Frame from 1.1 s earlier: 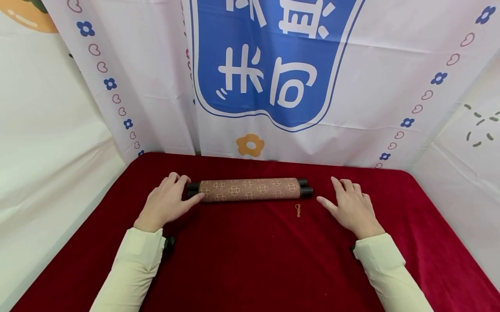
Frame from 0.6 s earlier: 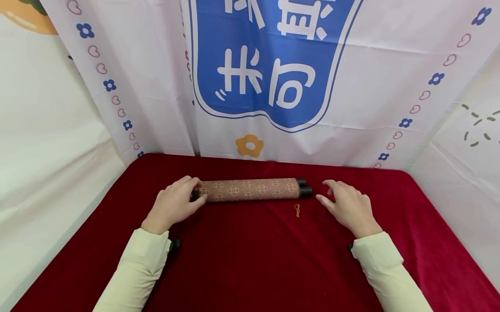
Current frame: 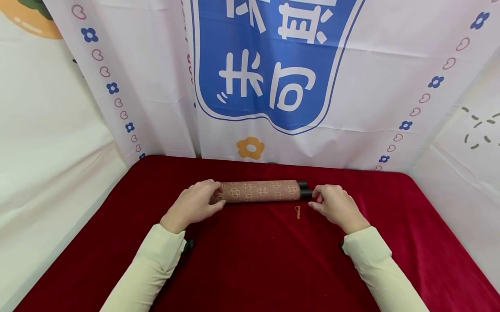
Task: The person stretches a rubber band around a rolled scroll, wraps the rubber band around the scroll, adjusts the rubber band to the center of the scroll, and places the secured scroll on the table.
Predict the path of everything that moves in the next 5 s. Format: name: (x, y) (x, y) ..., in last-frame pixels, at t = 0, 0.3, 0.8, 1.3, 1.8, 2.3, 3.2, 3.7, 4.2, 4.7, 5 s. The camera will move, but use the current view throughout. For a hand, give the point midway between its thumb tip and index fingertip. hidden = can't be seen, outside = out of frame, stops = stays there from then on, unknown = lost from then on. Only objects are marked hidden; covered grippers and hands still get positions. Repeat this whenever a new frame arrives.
thin orange rubber band: (298, 211) (298, 211) (298, 211) (298, 211) (298, 211) (298, 215) (294, 208) (289, 212) (280, 211) (278, 208) (277, 207)
left hand: (217, 198) (228, 200) (247, 203) (267, 208) (272, 207) (281, 213) (282, 211) (277, 210) (268, 212) (265, 211) (263, 209)
right hand: (305, 202) (302, 204) (295, 205) (293, 207) (292, 209) (291, 213) (286, 211) (281, 211) stops

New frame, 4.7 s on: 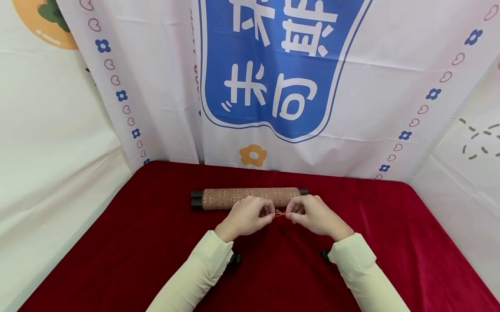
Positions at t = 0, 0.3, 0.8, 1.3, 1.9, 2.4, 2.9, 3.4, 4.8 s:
thin orange rubber band: (280, 213) (279, 212) (280, 211) (281, 206) (279, 208) (279, 205) (279, 205) (280, 203) (303, 213)
left hand: (267, 216) (265, 214) (261, 213) (255, 207) (261, 210) (252, 205) (249, 204) (245, 203) (257, 215)
right hand: (280, 217) (282, 216) (287, 212) (294, 206) (283, 209) (291, 207) (295, 205) (301, 203) (293, 202)

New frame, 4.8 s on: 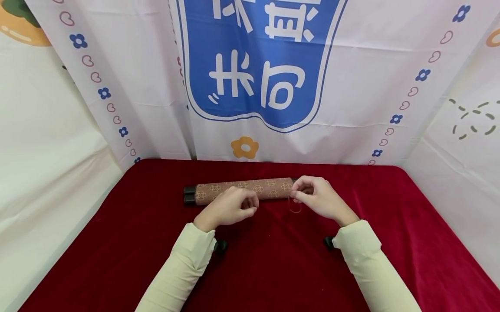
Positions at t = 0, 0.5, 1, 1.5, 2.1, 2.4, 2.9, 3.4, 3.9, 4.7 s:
thin orange rubber band: (295, 204) (296, 197) (302, 197) (302, 199) (304, 198) (299, 200) (299, 200) (302, 198) (304, 198) (306, 196)
left hand: (249, 209) (249, 204) (249, 194) (247, 190) (248, 191) (252, 190) (256, 192) (256, 188) (258, 185) (251, 187)
right hand: (285, 194) (294, 192) (298, 191) (300, 193) (302, 193) (301, 194) (301, 194) (303, 192) (304, 192) (307, 190)

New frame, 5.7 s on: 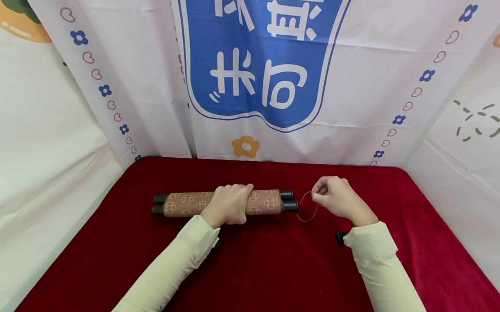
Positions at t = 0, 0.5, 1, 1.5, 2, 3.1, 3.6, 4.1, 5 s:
brown patterned scroll: (224, 204) (225, 209) (225, 211) (225, 212) (226, 212) (231, 217) (230, 215) (223, 213) (224, 215)
thin orange rubber band: (307, 206) (301, 205) (294, 205) (297, 208) (289, 206) (295, 213) (277, 210) (278, 209) (273, 206)
left hand: (241, 203) (240, 211) (240, 212) (241, 211) (242, 212) (248, 218) (248, 216) (242, 209) (241, 211)
right hand: (306, 195) (296, 196) (289, 201) (294, 212) (285, 214) (280, 195) (272, 205) (273, 212) (268, 205)

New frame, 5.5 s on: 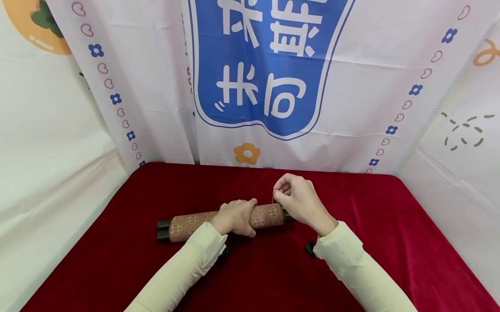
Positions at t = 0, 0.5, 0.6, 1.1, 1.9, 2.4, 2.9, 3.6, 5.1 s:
brown patterned scroll: (228, 222) (229, 223) (228, 222) (227, 217) (224, 213) (224, 212) (231, 211) (230, 213) (227, 215)
thin orange rubber band: (273, 202) (276, 202) (276, 202) (276, 200) (282, 221) (291, 229) (281, 225) (282, 222) (280, 205)
left hand: (250, 218) (271, 220) (273, 222) (266, 210) (263, 199) (266, 206) (274, 208) (274, 208) (269, 200)
right hand: (269, 193) (269, 193) (269, 192) (271, 201) (279, 258) (298, 265) (275, 254) (273, 250) (278, 228)

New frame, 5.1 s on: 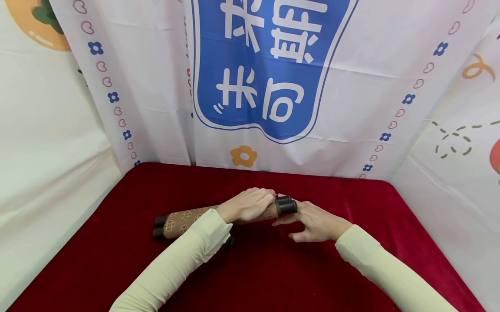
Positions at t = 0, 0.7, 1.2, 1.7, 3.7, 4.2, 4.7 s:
brown patterned scroll: (224, 217) (224, 216) (226, 217) (225, 219) (230, 217) (231, 215) (236, 215)
thin orange rubber band: (277, 207) (282, 214) (290, 214) hidden hidden hidden hidden
left hand: (266, 202) (268, 195) (274, 214) (273, 212) (246, 218) (263, 214) (229, 218)
right hand: (274, 230) (275, 215) (280, 199) (273, 202) (281, 200) (281, 200) (285, 200)

